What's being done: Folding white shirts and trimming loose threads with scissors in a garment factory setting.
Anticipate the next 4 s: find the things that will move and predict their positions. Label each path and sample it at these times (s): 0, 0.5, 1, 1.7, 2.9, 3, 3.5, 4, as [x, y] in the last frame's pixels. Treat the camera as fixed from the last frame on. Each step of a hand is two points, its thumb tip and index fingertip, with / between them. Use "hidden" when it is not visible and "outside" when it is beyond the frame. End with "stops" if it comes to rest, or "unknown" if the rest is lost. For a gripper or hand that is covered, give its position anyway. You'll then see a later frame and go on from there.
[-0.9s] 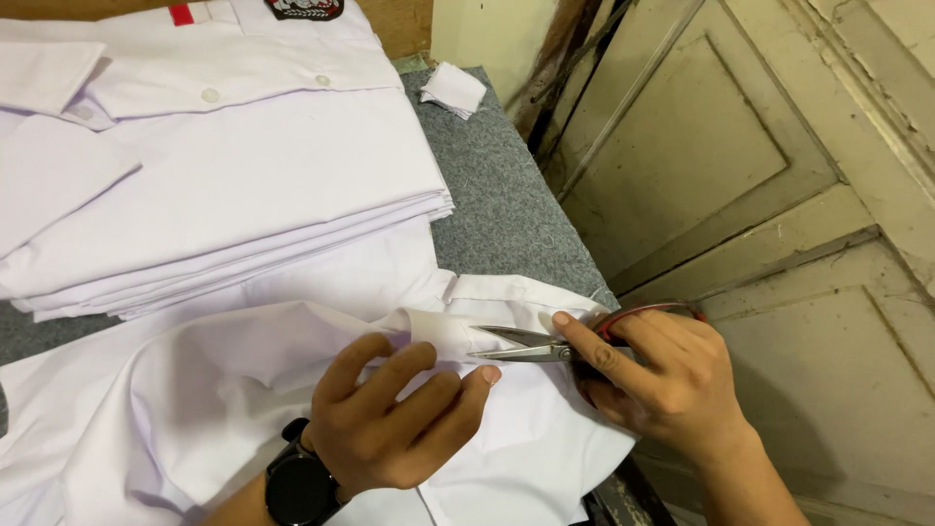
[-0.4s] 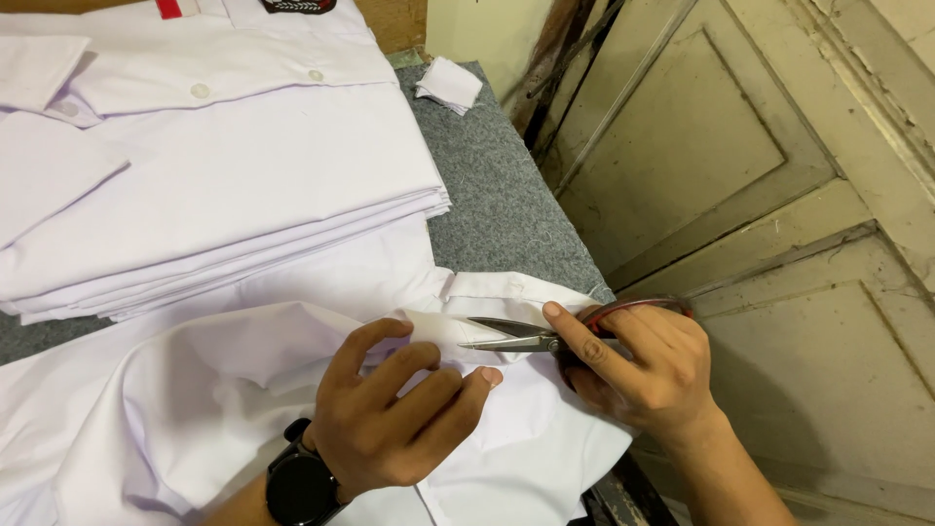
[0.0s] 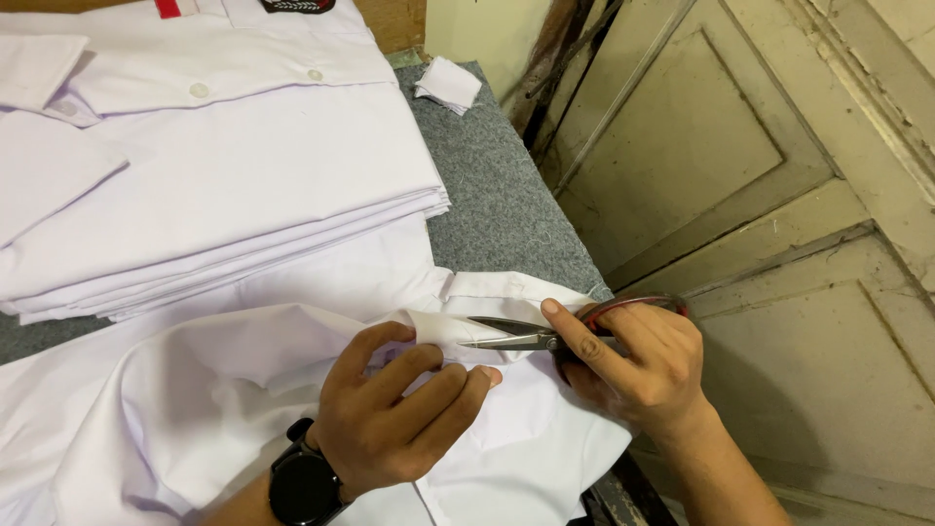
red-handled scissors: [557, 339] [550, 340] [556, 339] [549, 337] [580, 311] [591, 308] [619, 354] [574, 343]
left hand: [496, 363]/[471, 383] [498, 361]/[481, 380] [498, 361]/[474, 393] [481, 362]/[491, 362] [492, 354]/[484, 361] [495, 349]/[482, 366] [496, 309]/[501, 326] [482, 285]/[486, 297]
right hand: [586, 328]/[547, 308] [578, 331]/[541, 309] [583, 328]/[548, 307] [575, 331]/[538, 306] [608, 312]/[582, 275] [608, 320]/[591, 274] [636, 390]/[616, 326] [586, 379]/[577, 311]

